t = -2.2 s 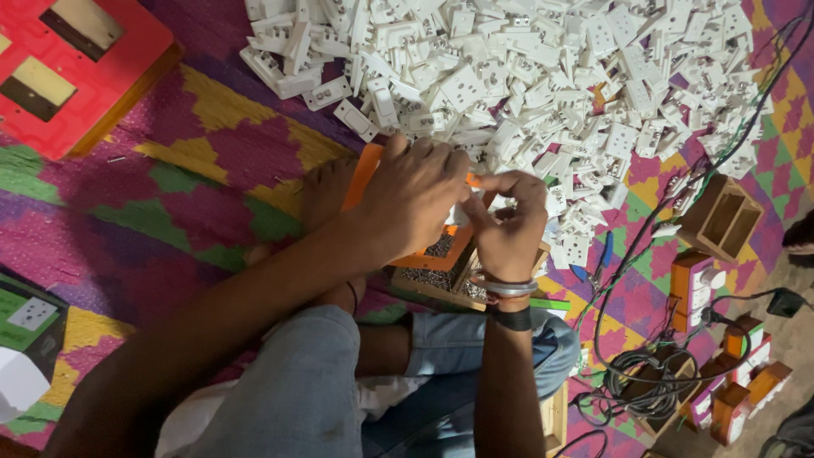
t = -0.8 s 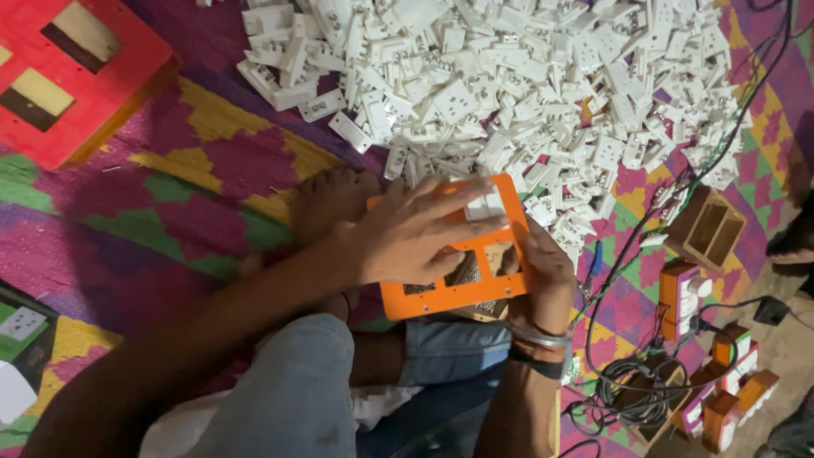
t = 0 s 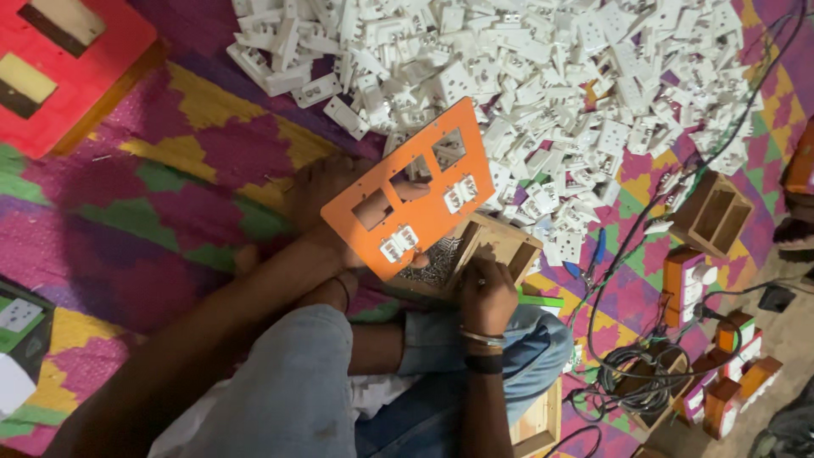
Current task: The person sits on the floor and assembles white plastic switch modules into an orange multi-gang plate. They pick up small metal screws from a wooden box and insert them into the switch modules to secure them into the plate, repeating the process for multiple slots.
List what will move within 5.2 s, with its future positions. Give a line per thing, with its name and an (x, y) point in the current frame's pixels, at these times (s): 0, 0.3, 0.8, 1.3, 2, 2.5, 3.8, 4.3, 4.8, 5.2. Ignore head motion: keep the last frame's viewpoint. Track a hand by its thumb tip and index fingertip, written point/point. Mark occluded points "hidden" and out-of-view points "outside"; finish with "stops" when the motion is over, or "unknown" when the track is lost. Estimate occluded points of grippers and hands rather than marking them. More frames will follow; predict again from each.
orange multi-gang plate with white switches: (410, 188) (408, 191) (415, 202) (412, 203) (414, 204) (403, 196) (406, 196) (412, 203) stops
left hand: (415, 192)/(439, 202) (412, 197)/(433, 191) (390, 208)/(360, 189) (378, 201)/(358, 185) (379, 197)/(362, 184) (413, 228)/(373, 188) (397, 212)/(358, 189) (373, 192)/(357, 182) (359, 178)/(352, 179) (360, 181)/(354, 179)
right hand: (474, 268)/(473, 262) (473, 266)/(475, 264) (489, 219)/(482, 217) (480, 217)/(475, 217) (474, 218)/(477, 224) (481, 238)/(478, 210) (468, 277)/(469, 273) (470, 243)/(467, 237) (463, 230)/(457, 229) (462, 227)/(459, 225)

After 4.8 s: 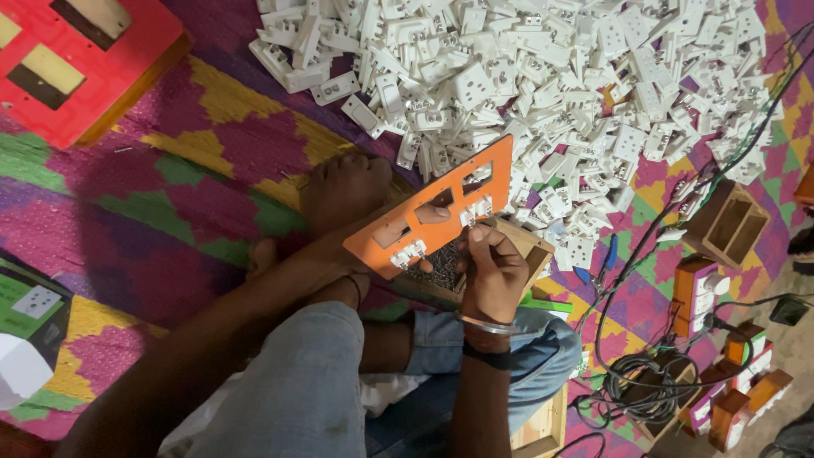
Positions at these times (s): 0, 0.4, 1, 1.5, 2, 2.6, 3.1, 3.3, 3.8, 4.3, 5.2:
orange multi-gang plate with white switches: (432, 209) (429, 206) (427, 202) (424, 197) (419, 190) (431, 209) (444, 225) (444, 227) (447, 226) (449, 227) (444, 221)
left hand: (376, 178)/(369, 178) (377, 181)/(371, 178) (383, 185)/(374, 181) (403, 208)/(380, 187) (428, 194)/(387, 187) (380, 182)/(372, 180) (385, 175)/(370, 178) (376, 173)/(368, 180) (383, 178)/(369, 180) (373, 175)/(369, 178) (380, 173)/(369, 177)
right hand: (479, 233)/(472, 231) (478, 230)/(475, 228) (493, 226)/(470, 237) (510, 240)/(480, 233) (488, 259)/(472, 217) (476, 279)/(480, 272) (500, 269)/(502, 265) (498, 235)/(500, 227) (496, 223)/(501, 218) (496, 216)/(497, 225) (509, 211)/(511, 201)

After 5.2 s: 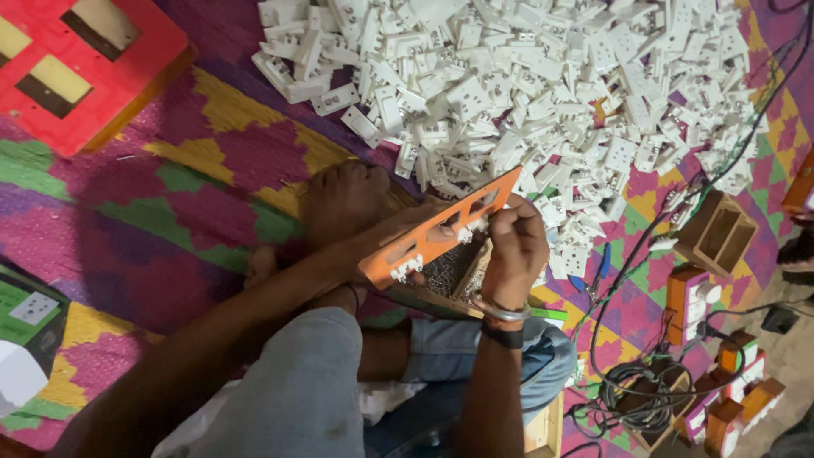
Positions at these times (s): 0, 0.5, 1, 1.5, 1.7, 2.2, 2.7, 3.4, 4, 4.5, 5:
right hand: (505, 218)/(507, 208) (502, 213)/(502, 199) (480, 219)/(487, 217) (485, 216)/(490, 218) (481, 220)/(491, 217) (501, 213)/(497, 216) (479, 220)/(492, 216) (485, 224)/(488, 216) (486, 219)/(488, 211) (483, 215)/(490, 216) (498, 209)/(504, 210)

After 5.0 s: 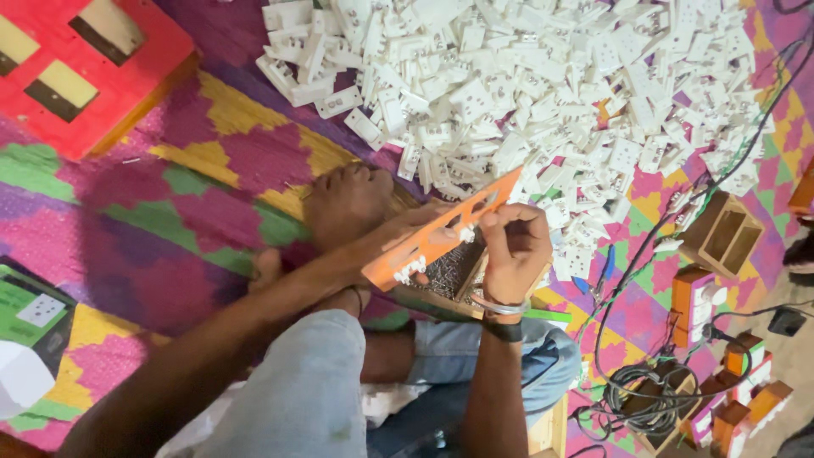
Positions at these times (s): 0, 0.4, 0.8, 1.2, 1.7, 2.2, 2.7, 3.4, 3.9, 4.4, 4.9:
orange multi-gang plate with white switches: (443, 229) (445, 232) (445, 226) (444, 226) (448, 231) (449, 230) (449, 230) (452, 233) (457, 237) (459, 240) (469, 263)
left hand: (381, 186)/(374, 186) (383, 188)/(373, 187) (392, 190)/(374, 190) (397, 190)/(374, 187) (398, 200)/(375, 191) (391, 196)/(373, 191) (395, 192)/(371, 193) (395, 192)/(375, 190) (399, 196)/(372, 195) (383, 188)/(372, 191) (479, 270)/(485, 238)
right hand: (501, 212)/(507, 213) (496, 210)/(506, 214) (509, 266)/(512, 270) (478, 293)/(481, 292) (484, 246)/(487, 238) (476, 238)/(480, 231) (473, 237)/(481, 231) (491, 231)/(506, 232) (486, 233)/(503, 234) (488, 236)/(505, 236) (574, 270)/(548, 253)

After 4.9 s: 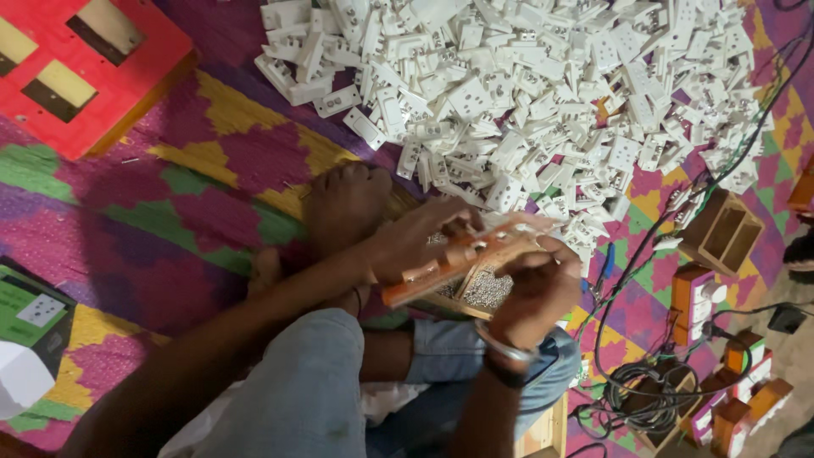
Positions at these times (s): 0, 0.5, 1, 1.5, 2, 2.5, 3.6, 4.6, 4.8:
orange multi-gang plate with white switches: (466, 258) (518, 221) (444, 167) (438, 164) (457, 179) stops
left hand: (475, 264)/(481, 232) (452, 182)/(449, 121) (391, 178)/(381, 159) (358, 149)/(391, 154) (387, 156)/(422, 160) (419, 213)/(408, 162) (401, 167)/(402, 182) stops
right hand: (571, 264)/(544, 247) (573, 273)/(562, 255) (533, 182)/(545, 174) (508, 189)/(525, 171) (436, 233)/(449, 205) (422, 221)/(441, 199) (444, 273)/(450, 267) (430, 246)/(428, 243) (429, 254)/(432, 250)

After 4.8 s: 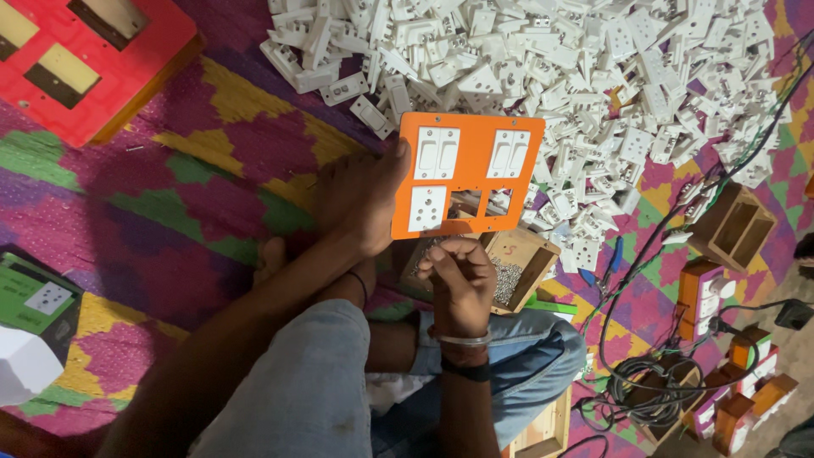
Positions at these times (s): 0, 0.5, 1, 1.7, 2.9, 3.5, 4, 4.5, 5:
orange multi-gang plate with white switches: (467, 174) (468, 175) (471, 180) (464, 174) (466, 177) (465, 177) (519, 193) (548, 224) (492, 176)
white five-pin socket module: (427, 209) (427, 210) (429, 211) (428, 206) (426, 210) (427, 211) (482, 217) (498, 233) (444, 174)
left hand: (407, 157)/(409, 182) (409, 157)/(427, 171) (409, 171)/(396, 168) (404, 159)/(396, 168) (408, 170)/(405, 158) (407, 168)/(405, 170) (465, 224)/(462, 131) (460, 240)/(505, 227) (431, 175)/(432, 164)
right hand: (438, 250)/(441, 245) (431, 240)/(427, 235) (430, 236)/(429, 230) (433, 259)/(440, 253) (442, 203)/(443, 194) (474, 217)/(479, 225) (570, 229)/(562, 228) (622, 230)/(597, 233) (583, 181)/(581, 161)

